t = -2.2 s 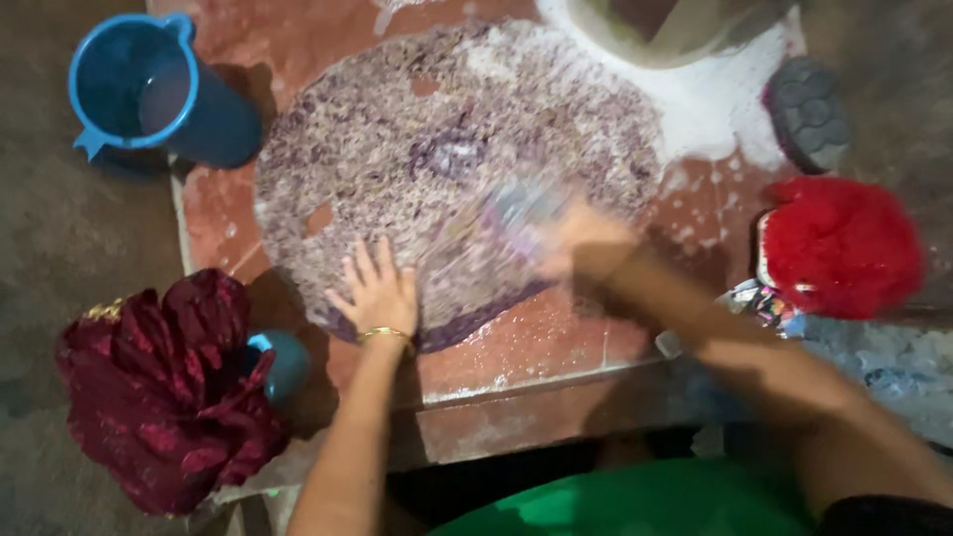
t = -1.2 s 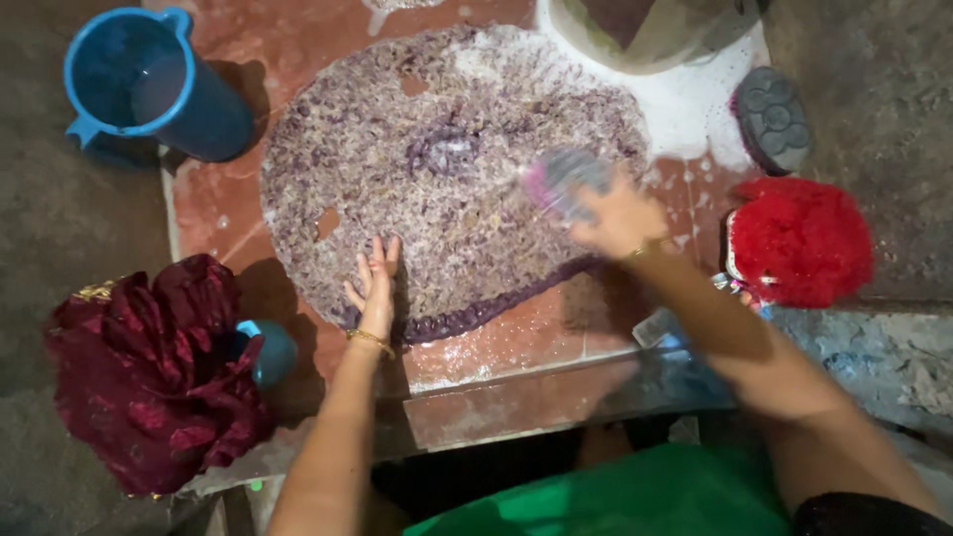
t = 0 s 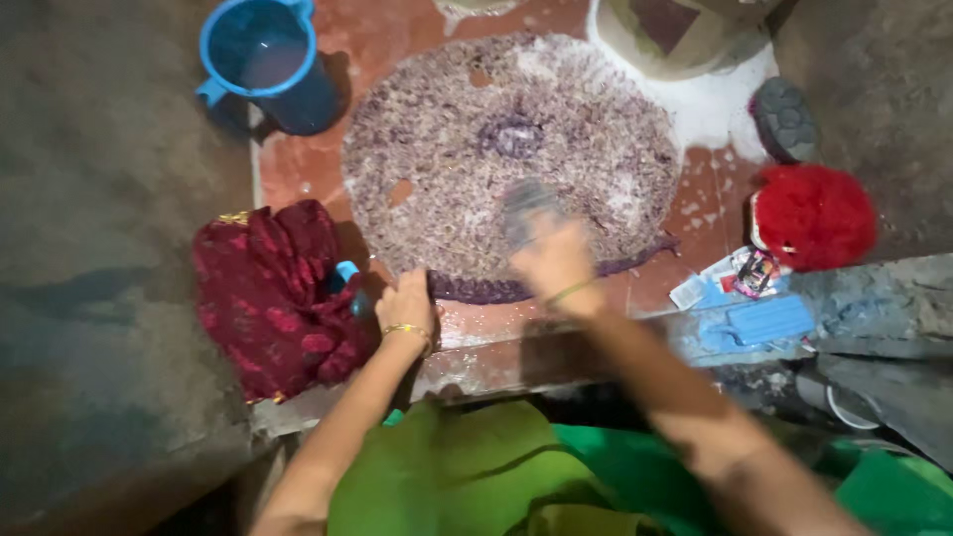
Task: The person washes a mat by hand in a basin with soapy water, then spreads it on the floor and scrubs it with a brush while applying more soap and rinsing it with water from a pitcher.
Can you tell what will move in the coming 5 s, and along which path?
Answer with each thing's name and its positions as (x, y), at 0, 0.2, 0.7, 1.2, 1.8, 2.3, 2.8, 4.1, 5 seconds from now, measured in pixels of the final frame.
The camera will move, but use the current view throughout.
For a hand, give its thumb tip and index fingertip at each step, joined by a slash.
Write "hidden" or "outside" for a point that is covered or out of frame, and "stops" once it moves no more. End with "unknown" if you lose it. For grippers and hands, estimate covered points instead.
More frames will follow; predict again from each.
grey scrub brush with pink bristles: (532, 216) (488, 254) (507, 193) (533, 169) (553, 119) (558, 115) (581, 134) (466, 231) (476, 164)
left hand: (434, 302)/(422, 265) (433, 301)/(419, 280) (437, 309)/(423, 296) (438, 312)/(424, 297) (439, 309)/(424, 294) (437, 305)/(422, 293) (439, 305)/(422, 293) (442, 316)/(444, 310) (456, 280)/(446, 269)
right hand: (521, 254)/(527, 229) (498, 284)/(491, 242) (504, 218)/(508, 196) (533, 198)/(533, 177) (541, 145)/(546, 118) (546, 150)/(553, 118) (559, 168)/(572, 139) (469, 262)/(454, 240) (495, 195)/(488, 182)

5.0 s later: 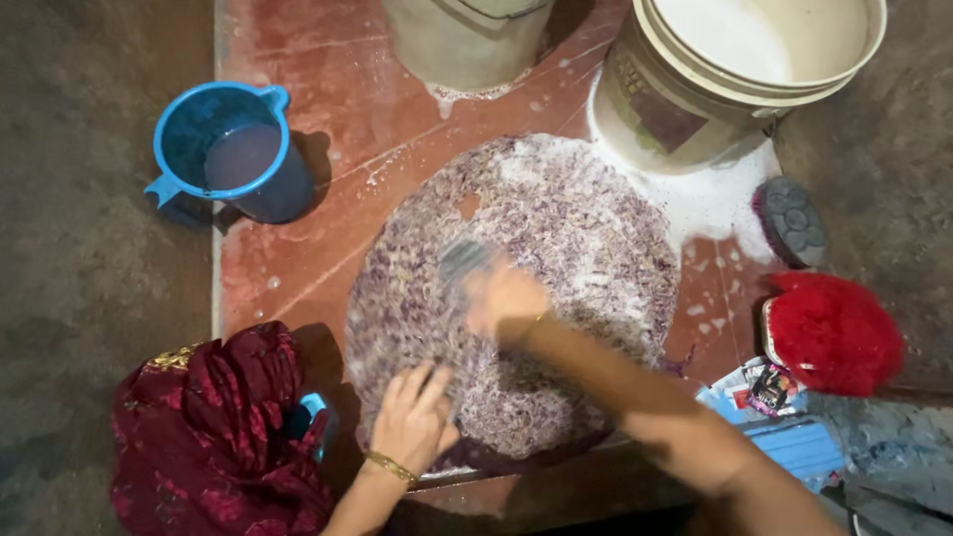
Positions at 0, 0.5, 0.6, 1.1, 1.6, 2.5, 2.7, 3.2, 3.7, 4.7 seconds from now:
round purple speckled mat: (514, 298) (506, 317) (500, 318) (496, 319) (498, 326) (501, 321) (494, 321) (504, 310) (468, 288) (458, 274)
grey scrub brush with pink bristles: (472, 271) (470, 259) (408, 336) (362, 338) (371, 331) (522, 188) (366, 321) (610, 339) (628, 299) (652, 231)
left hand: (449, 419)/(438, 405) (409, 395)/(405, 403) (398, 396)/(398, 386) (376, 393)/(334, 360) (375, 395)/(338, 365) (379, 390)/(349, 358) (377, 385)/(349, 352) (489, 416)/(517, 373) (504, 343)/(455, 283) (492, 356)/(518, 324)
right hand: (494, 309)/(484, 290) (468, 303)/(471, 285) (450, 327)/(439, 301) (395, 344)/(362, 330) (404, 338)/(391, 322) (508, 189)/(544, 188) (405, 323)/(393, 307) (636, 375)/(608, 357) (640, 333)/(624, 325) (629, 276)/(625, 248)

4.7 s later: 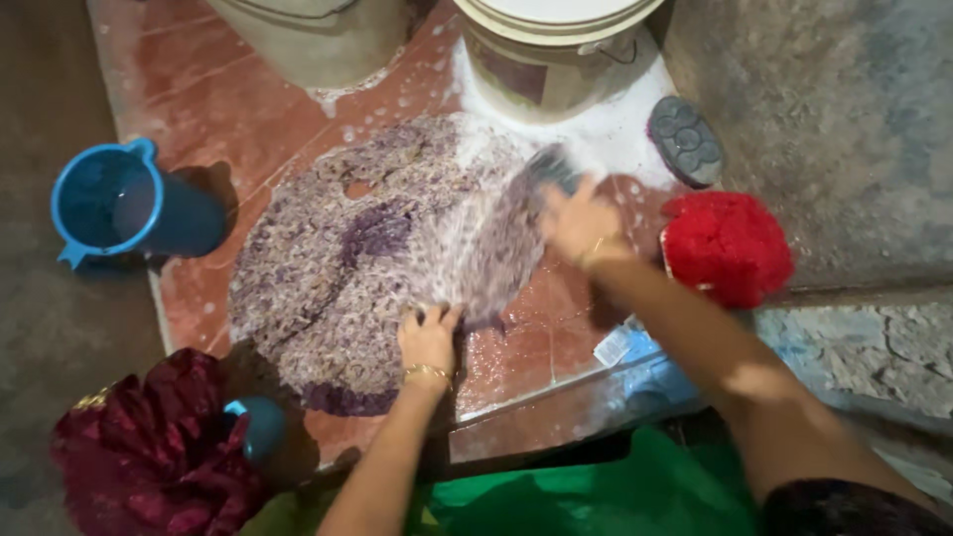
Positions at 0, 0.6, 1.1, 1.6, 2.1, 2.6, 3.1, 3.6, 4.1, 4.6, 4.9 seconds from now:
round purple speckled mat: (387, 261) (384, 276) (379, 268) (381, 283) (384, 277) (389, 289) (467, 271) (465, 268) (476, 269) (467, 260) (458, 253)
grey scrub brush with pink bristles: (554, 179) (454, 329) (479, 234) (513, 206) (518, 162) (516, 186) (486, 197) (501, 207) (592, 175) (607, 163) (607, 163)
left hand: (441, 331)/(458, 296) (407, 370)/(410, 371) (407, 372)/(408, 370) (405, 378)/(407, 377) (406, 374)/(405, 374) (453, 358)/(454, 355) (389, 365)/(384, 312) (384, 381)/(343, 297) (387, 349)/(345, 272) (450, 229)/(394, 193) (400, 187)/(432, 166)
right hand: (540, 228)/(535, 201) (489, 312)/(470, 277) (500, 261)/(492, 251) (517, 238)/(509, 214) (503, 205)/(504, 174) (507, 213)/(508, 181) (496, 224)/(500, 192) (511, 249)/(518, 234) (585, 207)/(606, 173) (469, 224)/(496, 209) (443, 210)/(445, 184)

